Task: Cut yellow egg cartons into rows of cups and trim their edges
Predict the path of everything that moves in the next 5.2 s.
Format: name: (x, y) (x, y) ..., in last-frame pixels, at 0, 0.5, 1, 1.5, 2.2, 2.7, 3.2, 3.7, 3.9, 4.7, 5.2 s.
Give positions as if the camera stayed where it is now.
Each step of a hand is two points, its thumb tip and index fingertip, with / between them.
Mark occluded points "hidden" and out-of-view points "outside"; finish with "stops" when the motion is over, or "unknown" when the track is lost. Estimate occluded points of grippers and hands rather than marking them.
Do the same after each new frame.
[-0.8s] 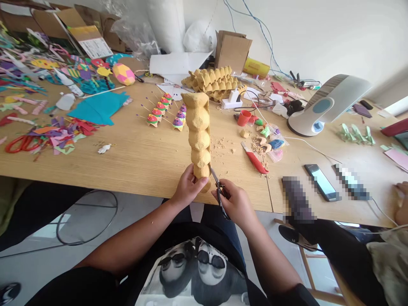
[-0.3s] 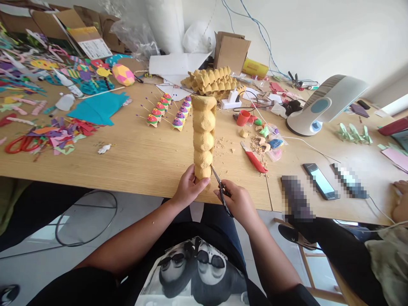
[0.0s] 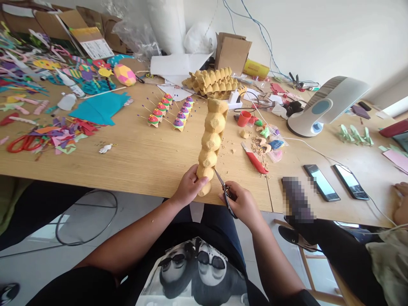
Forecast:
yellow egg carton strip: (212, 144) (222, 148) (229, 167) (229, 174) (225, 179) (225, 177) (225, 178) (224, 177) (225, 177) (224, 167) (224, 163)
black-handled scissors: (225, 190) (236, 194) (234, 199) (236, 200) (234, 199) (235, 199) (235, 199) (234, 197) (234, 197) (239, 206) (244, 194)
left hand: (208, 176)/(207, 171) (213, 179)/(210, 174) (207, 183)/(203, 177) (207, 186)/(206, 180) (207, 188)/(207, 183) (208, 185)/(207, 182) (208, 186)/(205, 183) (208, 186)/(205, 182) (207, 186)/(204, 183) (206, 175)/(207, 173) (208, 175)/(207, 173)
right hand: (220, 195)/(222, 191) (230, 196)/(232, 191) (229, 200)/(231, 201) (228, 199)/(233, 204) (225, 199)/(236, 207) (225, 200)/(237, 205) (224, 199)/(236, 203) (226, 201)/(238, 202) (228, 201)/(238, 202) (233, 207)/(238, 206) (234, 189)/(240, 201)

